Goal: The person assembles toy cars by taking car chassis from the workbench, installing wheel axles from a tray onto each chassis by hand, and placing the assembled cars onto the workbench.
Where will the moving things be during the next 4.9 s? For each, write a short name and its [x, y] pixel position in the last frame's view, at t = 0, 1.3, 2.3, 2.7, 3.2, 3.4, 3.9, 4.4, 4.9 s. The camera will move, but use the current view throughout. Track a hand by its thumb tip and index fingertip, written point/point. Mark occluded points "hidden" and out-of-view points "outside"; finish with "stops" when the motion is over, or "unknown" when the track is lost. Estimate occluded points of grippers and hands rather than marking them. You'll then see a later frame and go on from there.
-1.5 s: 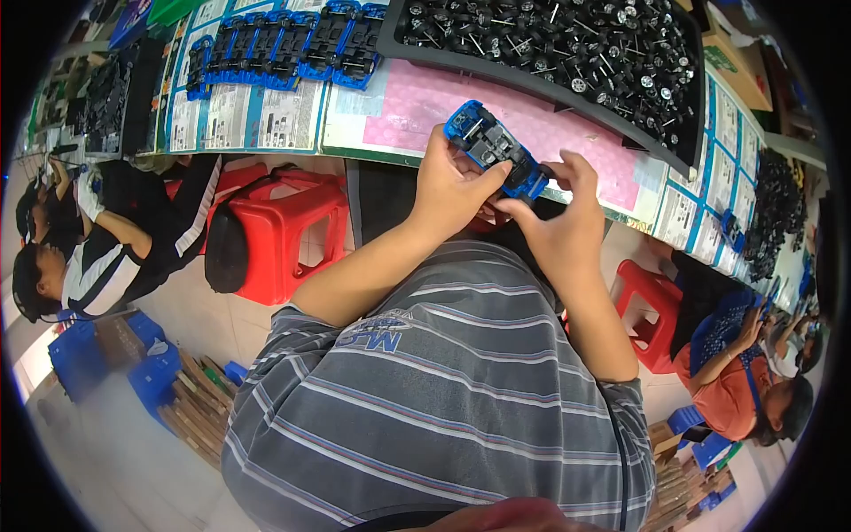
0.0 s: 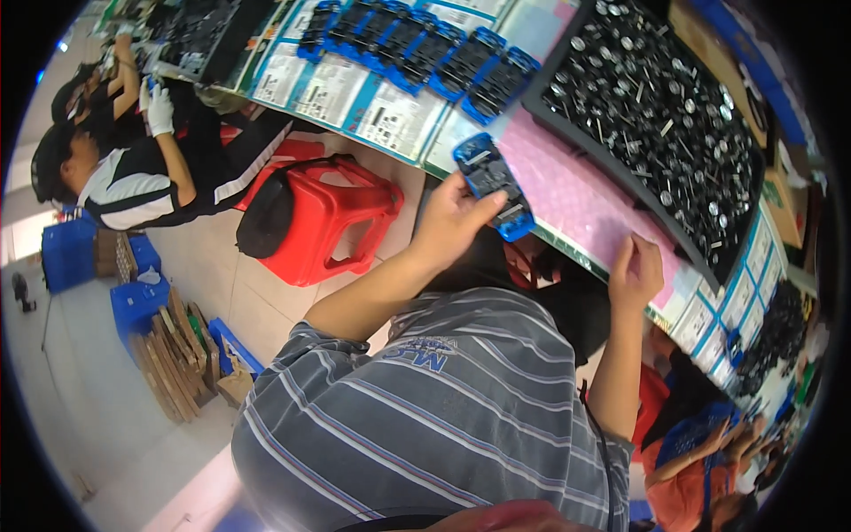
blue toy car chassis: [493, 186] [284, 54] hidden hidden hidden hidden hidden hidden hidden
blue toy car chassis: [734, 347] [735, 335] [634, 290] [624, 270] [613, 252] [605, 254] [603, 256] [599, 263] [591, 259]
wheel axle with black wheels: hidden hidden hidden [701, 286] [656, 241] [651, 251] [636, 278] [606, 276] [600, 273]
left hand: [500, 198]/[496, 173] [307, 58]/[283, 53] [599, 288]/[603, 260] [601, 275]/[603, 253] [595, 253]/[598, 229] [585, 257]/[591, 229] [588, 266]/[592, 236] [593, 279]/[596, 247] [586, 276]/[590, 243]
right hand: [632, 239]/[637, 232] [734, 343]/[748, 334] [730, 236]/[737, 227] [681, 287]/[692, 299] [627, 279]/[643, 259] [640, 255]/[654, 236] [632, 276]/[636, 260] [637, 271]/[640, 263] [683, 211]/[694, 201]

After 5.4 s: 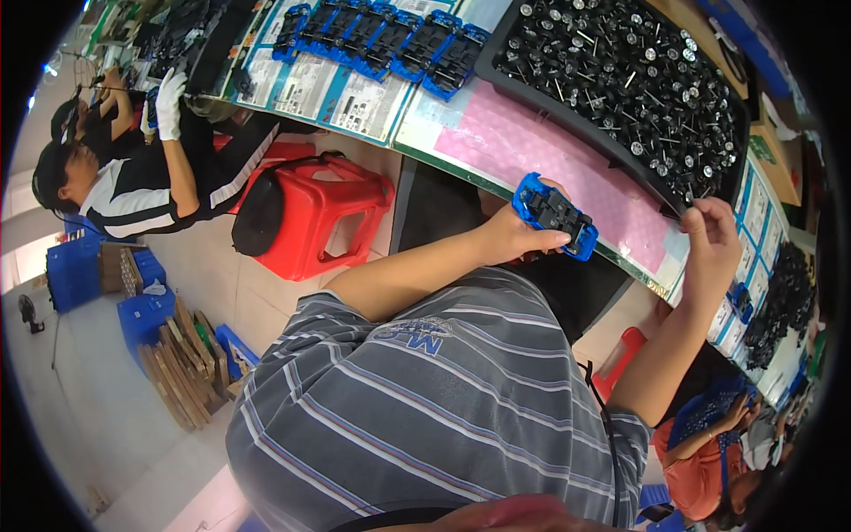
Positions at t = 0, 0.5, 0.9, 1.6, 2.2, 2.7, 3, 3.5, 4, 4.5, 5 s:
blue toy car chassis: [555, 215] [559, 211] [526, 209] [243, 72] [262, 38] stops
blue toy car chassis: [291, 32] [291, 32] [291, 32] [291, 32] [291, 32] [280, 52] [308, 69] [486, 176] [545, 200] [544, 218] [532, 240]
wheel axle with black wheels: [577, 234] [561, 231] [548, 229] [256, 83] hidden hidden hidden hidden hidden hidden hidden
wheel axle with black wheels: [690, 202] [556, 202] [511, 194] [233, 63] hidden hidden hidden hidden hidden hidden hidden
wheel axle with black wheels: hidden hidden hidden hidden hidden hidden hidden hidden [603, 179] [584, 178] [525, 240]
left hand: [566, 241]/[572, 211] [566, 248]/[575, 209] [534, 230]/[536, 185] [237, 70]/[240, 67] [270, 39]/[250, 40] [280, 58]/[285, 63] [294, 98]/[298, 96] [454, 175]/[456, 170] [500, 200]/[494, 194] [512, 236]/[533, 211] [514, 243]/[536, 220]
right hand: [683, 210]/[692, 204] [538, 231]/[568, 221] [572, 208]/[588, 209] [614, 192]/[619, 204] [617, 197]/[621, 211] [615, 192]/[620, 206] [595, 192]/[601, 188] [498, 206]/[489, 150] [587, 193]/[615, 154] [565, 195]/[597, 154] [542, 263]/[517, 213]

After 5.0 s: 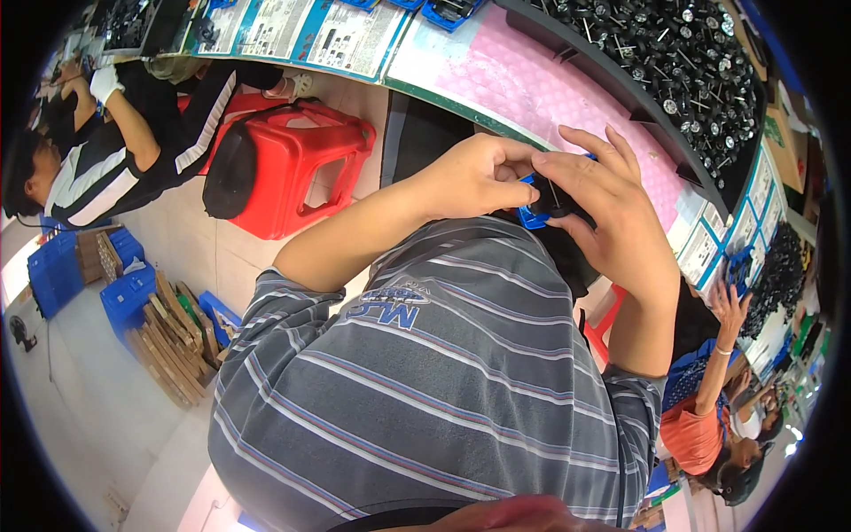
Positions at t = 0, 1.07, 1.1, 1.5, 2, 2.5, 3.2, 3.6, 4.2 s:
blue toy car chassis: [556, 194] [289, 12] [277, 8] outside outside stops
blue toy car chassis: [735, 275] [735, 275] [735, 275] [735, 275] [735, 275] [735, 275] [732, 280] [731, 277] [689, 248]
wheel axle with black wheels: [552, 194] [286, 36] [274, 32] hidden hidden hidden hidden hidden hidden
left hand: [534, 195]/[557, 171] [282, 44]/[292, 30] [267, 36]/[275, 24] outside [361, 36]/outside outside/[676, 528] outside [700, 526]/[704, 507] [635, 241]/[642, 210]
right hand: [567, 221]/[546, 164] [630, 150]/[632, 149] [628, 150]/[629, 149] [622, 148]/[624, 147] [620, 150]/[623, 145] [629, 159]/[631, 158] [724, 286]/[737, 298] [718, 277]/[732, 289] [663, 278]/[694, 266]

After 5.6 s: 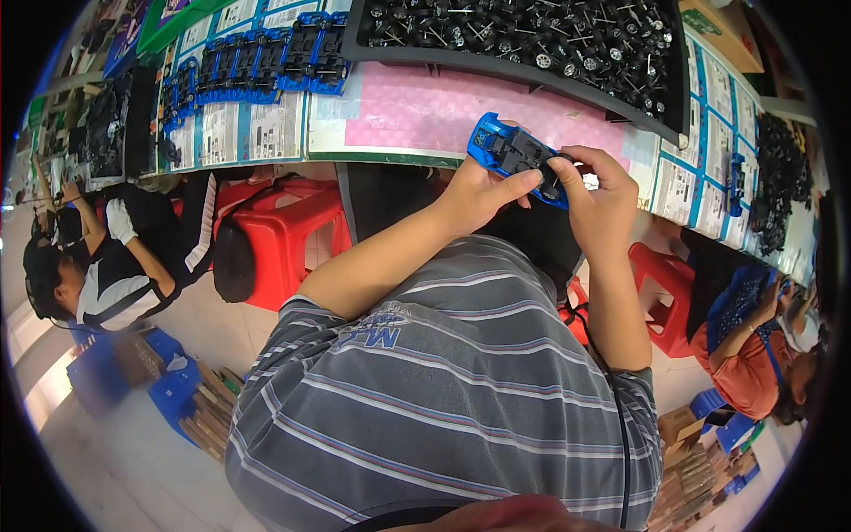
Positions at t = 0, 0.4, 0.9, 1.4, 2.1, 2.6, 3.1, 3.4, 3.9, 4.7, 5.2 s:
blue toy car chassis: [521, 161] [517, 163] [502, 161] [500, 182] [382, 154] [177, 148] [160, 120] [170, 114] [159, 112] stops
blue toy car chassis: [735, 184] [735, 184] [735, 184] [735, 184] [735, 184] [735, 184] [735, 184] [735, 184] [735, 184] [718, 190] [561, 206]
wheel axle with black wheels: [556, 176] [546, 180] [538, 176] [492, 173] [428, 170] hidden hidden hidden hidden hidden hidden
wheel axle with black wheels: hidden [659, 85] [649, 108] [494, 163] [373, 134] hidden hidden hidden hidden hidden hidden
left hand: [538, 175]/[531, 140] [529, 178]/[521, 140] [522, 177]/[510, 136] [529, 208]/[528, 158] [395, 161]/[387, 132] [167, 148]/[176, 140] [151, 112]/[156, 112] [165, 104]/[169, 104] [211, 122]/[205, 118] [420, 136]/[422, 128] [550, 212]/[554, 164]
right hand: [557, 162]/[570, 155] [649, 80]/[661, 77] [643, 109]/[643, 99] [523, 162]/[512, 143] [598, 119]/[600, 116] [600, 120]/[604, 116] [603, 125]/[607, 120] [606, 128]/[610, 123] [594, 132]/[596, 128] [712, 205]/[732, 199] [608, 222]/[639, 191]

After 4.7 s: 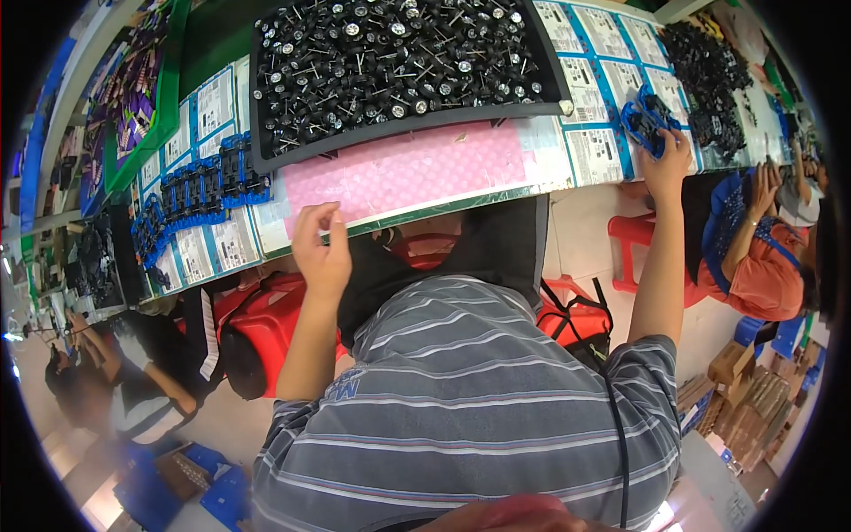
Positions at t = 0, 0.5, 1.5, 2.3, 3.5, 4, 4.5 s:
blue toy car chassis: [645, 130] [456, 228] [391, 217] [388, 225] [382, 229] [368, 238] [229, 260]
wheel axle with black wheels: hidden hidden [446, 210] [438, 223] hidden [423, 236] [269, 253]
wheel axle with black wheels: hidden hidden hidden [515, 68] [411, 193] [372, 219] [233, 239]
left hand: [340, 214]/[340, 207] [464, 235]/[457, 191] [427, 217]/[419, 195] [424, 225]/[413, 202] [437, 235]/[419, 199] [408, 240]/[395, 209] [244, 248]/[240, 232]
right hand: [648, 147]/[665, 130] [522, 220]/[544, 177] [457, 233]/[454, 187] [509, 67]/[509, 46] [424, 213]/[427, 190] [437, 179]/[441, 164] [475, 145]/[478, 142]

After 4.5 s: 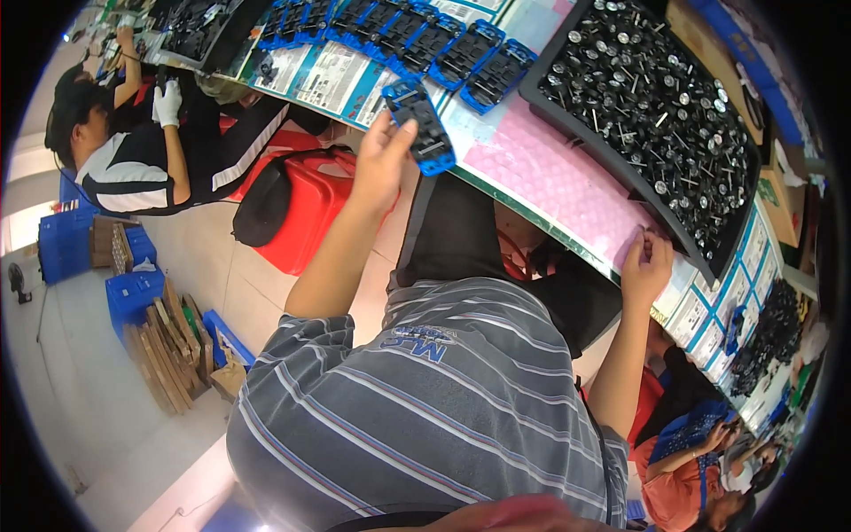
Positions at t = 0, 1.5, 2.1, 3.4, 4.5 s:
blue toy car chassis: [419, 126] [256, 30] [275, 18] stops
blue toy car chassis: [733, 330] [733, 330] [733, 330] [553, 246] [562, 238]
left hand: [414, 122]/[417, 103] [259, 22]/[252, 27] [338, 124]/[328, 109] [598, 281]/[606, 268] [596, 265]/[604, 240]
right hand: [643, 235]/[646, 235] [649, 245]/[651, 246] [641, 240]/[644, 234] [712, 282]/[725, 272] [597, 288]/[634, 264]

